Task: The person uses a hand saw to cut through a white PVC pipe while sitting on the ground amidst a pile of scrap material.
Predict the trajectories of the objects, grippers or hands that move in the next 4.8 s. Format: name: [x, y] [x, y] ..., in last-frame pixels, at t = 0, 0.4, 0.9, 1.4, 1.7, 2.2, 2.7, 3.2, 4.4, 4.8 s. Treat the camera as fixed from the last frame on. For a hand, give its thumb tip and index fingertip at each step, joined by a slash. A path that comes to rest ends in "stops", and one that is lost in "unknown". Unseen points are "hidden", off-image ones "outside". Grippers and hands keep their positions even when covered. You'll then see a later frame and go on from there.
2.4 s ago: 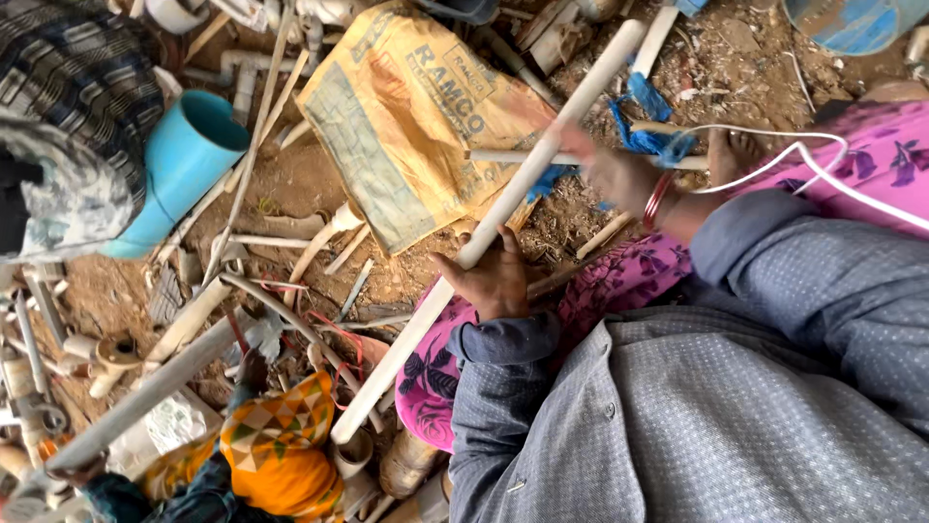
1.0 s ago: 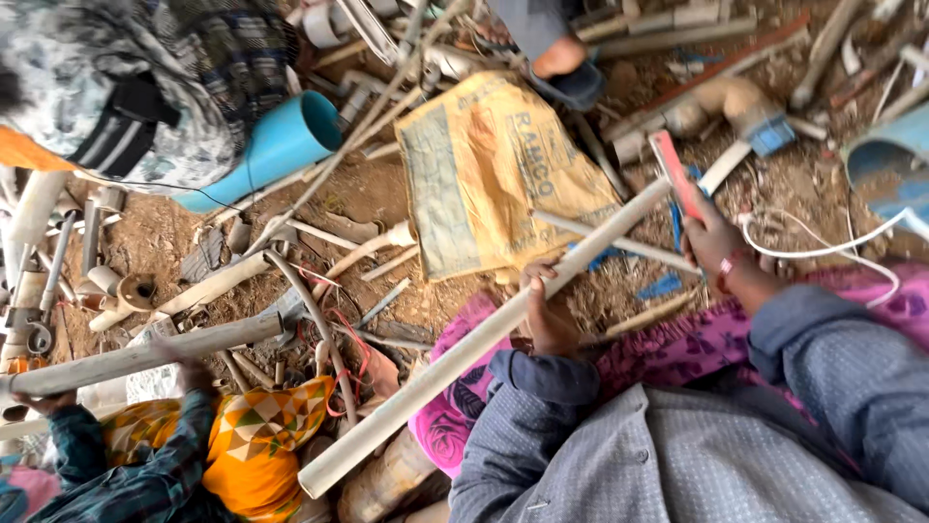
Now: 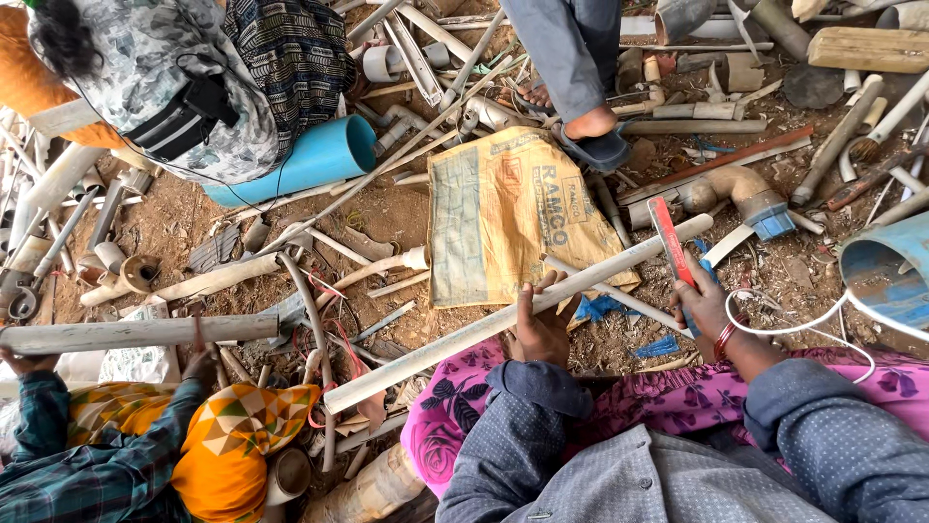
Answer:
white PVC pipe: [528, 308] [530, 316] [555, 295] [550, 288] [553, 285] [552, 281] [565, 273] [571, 275] [485, 317] [486, 315]
red-bladed hand saw: [678, 261] [712, 260] [710, 236] [718, 234] [662, 237] [684, 233] [681, 233] [690, 240] [648, 231] [634, 239]
left hand: [523, 292]/[543, 281] [533, 298]/[546, 302] [565, 280]/[574, 278] [581, 271]/[590, 273] [591, 260]/[595, 270] [597, 262]/[605, 270] [617, 254]/[618, 262] [620, 257]/[618, 257] [514, 285]/[519, 284] [512, 285]/[517, 285]
right hand: [677, 285]/[685, 250] [707, 268]/[706, 229] [697, 256]/[693, 231] [699, 235]/[695, 238] [671, 266]/[667, 245] [682, 248]/[673, 230] [680, 257]/[668, 227] [675, 264]/[666, 236] [634, 246]/[631, 219] [630, 253]/[626, 228]

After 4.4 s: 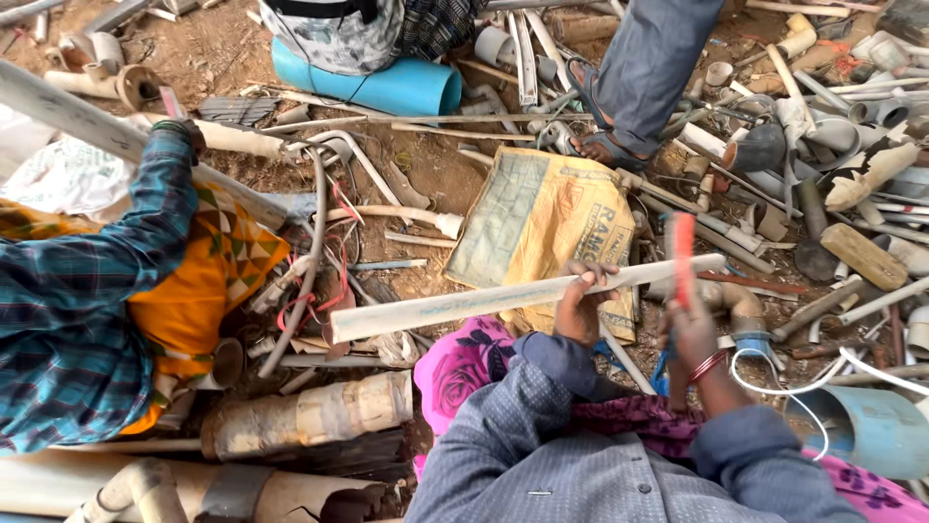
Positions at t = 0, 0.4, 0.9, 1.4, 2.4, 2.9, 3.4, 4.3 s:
white PVC pipe: [540, 292] [543, 291] [531, 288] [529, 293] [530, 290] [532, 291] [526, 291] [594, 278]
red-bladed hand saw: [682, 298] [668, 299] [683, 303] [688, 306] [672, 302] [650, 315] [640, 311] [767, 308]
left hand: [588, 276]/[588, 279] [588, 275]/[588, 278] [579, 273]/[581, 278] [580, 280]/[582, 283] [584, 280]/[585, 283] [590, 284]/[590, 284] [581, 280]/[582, 281] [555, 266]/[565, 276]
right hand: [666, 304]/[670, 282] [661, 308]/[662, 288] [674, 305]/[685, 275] [676, 308]/[685, 281] [664, 326]/[674, 295] [646, 338]/[658, 307] [636, 330]/[648, 296] [758, 314]/[761, 302]

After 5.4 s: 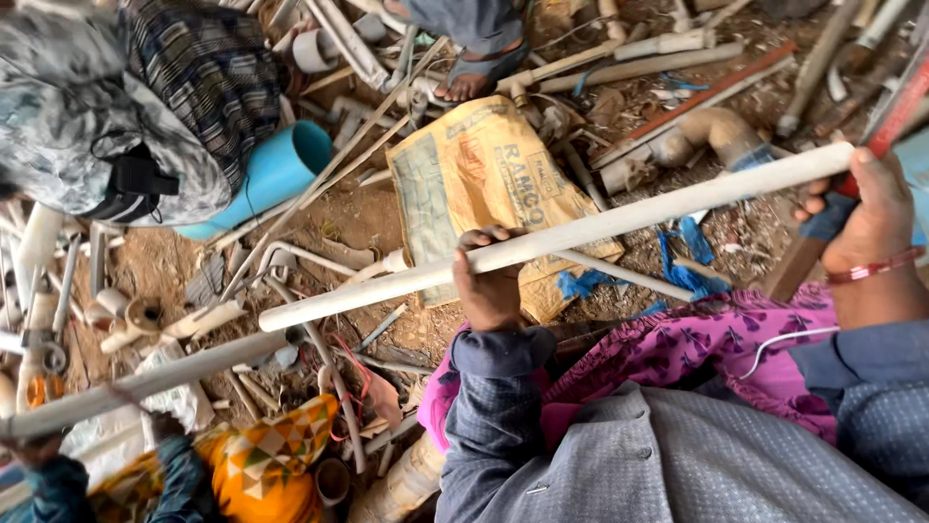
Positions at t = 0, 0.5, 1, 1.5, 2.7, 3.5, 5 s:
white PVC pipe: [544, 241] [553, 193] [539, 174] [510, 256] [440, 316] [416, 337] [398, 393]
red-bladed hand saw: [856, 174] [778, 128] [747, 146] [703, 191] [596, 253] [570, 281] [585, 286]
left hand: [454, 256]/[484, 244] [494, 197]/[514, 191] [496, 172]/[512, 167] [494, 268]/[513, 264] [449, 305]/[465, 286] [428, 328]/[450, 302] [397, 378]/[420, 353]
right hand: [861, 160]/[843, 161] [777, 89]/[760, 107] [760, 83]/[732, 96] [700, 120]/[683, 151] [611, 265]/[592, 255] [585, 305]/[553, 266] [592, 313]/[575, 264]

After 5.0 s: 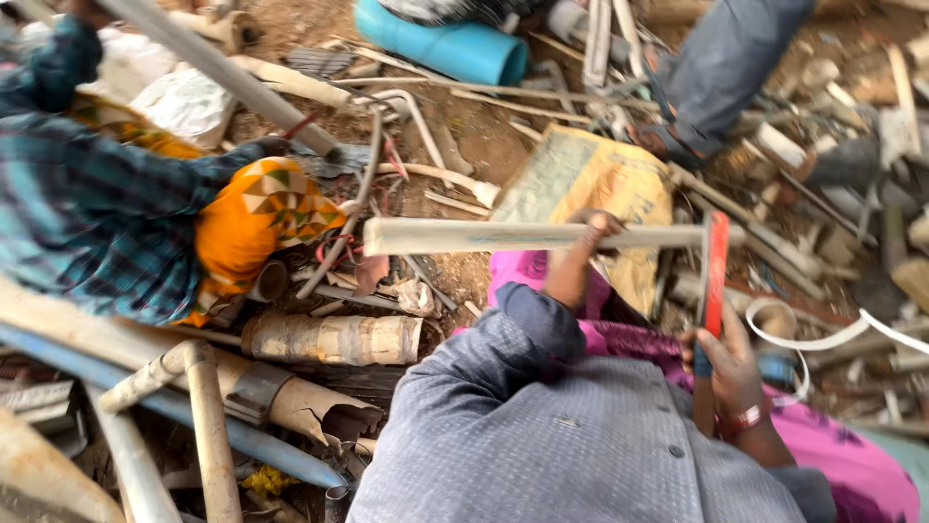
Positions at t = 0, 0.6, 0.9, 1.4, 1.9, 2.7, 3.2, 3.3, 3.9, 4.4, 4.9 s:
white PVC pipe: [566, 235] [598, 234] [617, 246] [635, 265] [627, 280] [630, 280] [637, 279] [633, 273] [640, 276] [605, 301] [531, 268]
red-bladed hand saw: [711, 312] [648, 280] [675, 285] [685, 294] [700, 311] [648, 304] [696, 308] [675, 301] [816, 333] [793, 337] [727, 325]
left hand: [597, 220]/[611, 226] [575, 214]/[589, 231] [594, 226]/[606, 241] [625, 254]/[629, 264] [631, 270]/[635, 276] [625, 272]/[628, 280] [624, 266]/[631, 276] [623, 262]/[631, 270] [588, 239]/[620, 266] [633, 314]/[657, 274] [534, 260]/[547, 276]
right hand: [702, 332]/[714, 294] [640, 323]/[664, 275] [661, 313]/[667, 283] [679, 322]/[697, 271] [683, 335]/[708, 288] [644, 342]/[658, 296] [686, 329]/[710, 288] [658, 328]/[681, 284] [791, 325]/[807, 316] [781, 334]/[781, 323] [724, 327]/[717, 306]

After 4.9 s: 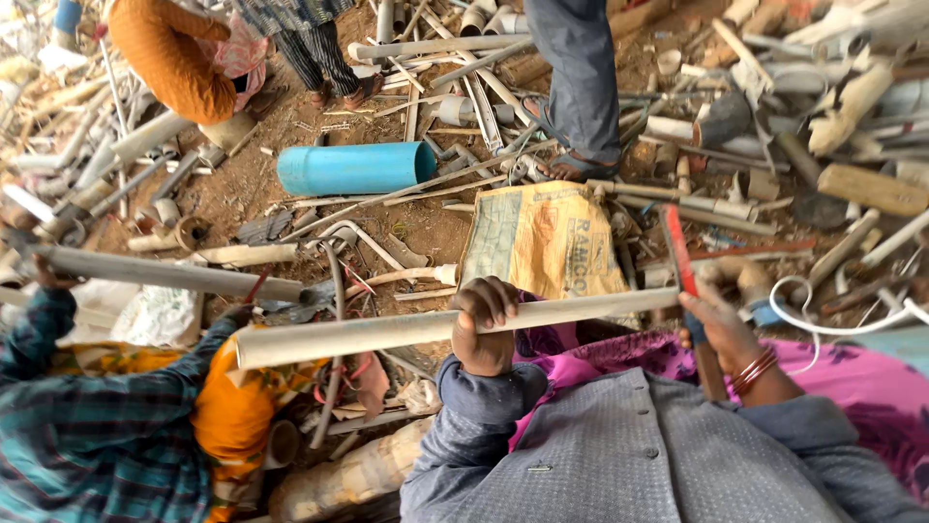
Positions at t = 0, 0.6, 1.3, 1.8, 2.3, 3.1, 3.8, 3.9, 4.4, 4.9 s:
white PVC pipe: [486, 321] [409, 325] [374, 367] [378, 405] [378, 405] [385, 374] [446, 322] [455, 314] [490, 280] [503, 275]
red-bladed hand saw: [690, 295] [677, 298] [658, 285] [624, 293] [631, 280] [656, 288] [634, 237] [628, 224] [584, 271] [575, 271]
left hand: [463, 320]/[487, 327] [405, 323]/[428, 323] [395, 346]/[407, 345] [363, 394]/[385, 401] [365, 401]/[390, 408] [387, 366]/[405, 369] [460, 311]/[467, 316] [478, 303]/[479, 307] [540, 257]/[540, 264] [548, 252]/[538, 265]
right hand: [686, 298]/[675, 281] [674, 300]/[665, 285] [645, 286]/[650, 293] [614, 312]/[616, 312] [615, 294]/[619, 296] [643, 289]/[645, 291] [635, 244]/[623, 204] [629, 233]/[620, 196] [588, 289]/[572, 245] [588, 291]/[566, 247]

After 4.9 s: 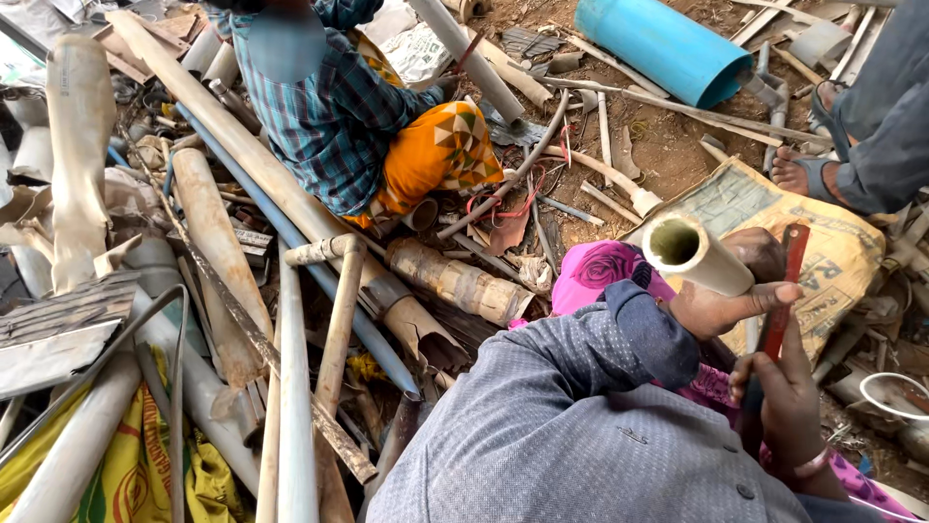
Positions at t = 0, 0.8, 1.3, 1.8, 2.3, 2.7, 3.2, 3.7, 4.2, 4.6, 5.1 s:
white PVC pipe: [726, 272] [726, 265] [717, 265] [714, 258] [710, 258] [702, 259] [706, 266] [688, 274] [645, 249] [624, 242] [611, 237]
red-bladed hand saw: [772, 334] [764, 336] [764, 337] [764, 338] [756, 346] [753, 352] [741, 353] [751, 363] [750, 364] [745, 368] [736, 371]
left hand: [805, 296]/[769, 297] [794, 284]/[758, 285] [788, 283]/[752, 288] [775, 283]/[754, 285] [769, 281]/[749, 285] [760, 281]/[743, 283] [756, 283]/[739, 284] [746, 287]/[729, 290] [689, 248]/[670, 255] [668, 240]/[652, 249] [656, 233]/[642, 241]
right hand: [763, 360]/[789, 307] [751, 356]/[775, 305] [753, 350]/[771, 303] [752, 348]/[776, 302] [745, 365]/[765, 313] [742, 364]/[762, 317] [734, 365]/[748, 317] [743, 366]/[756, 331] [742, 367]/[757, 333] [738, 369]/[754, 335] [730, 370]/[748, 337]

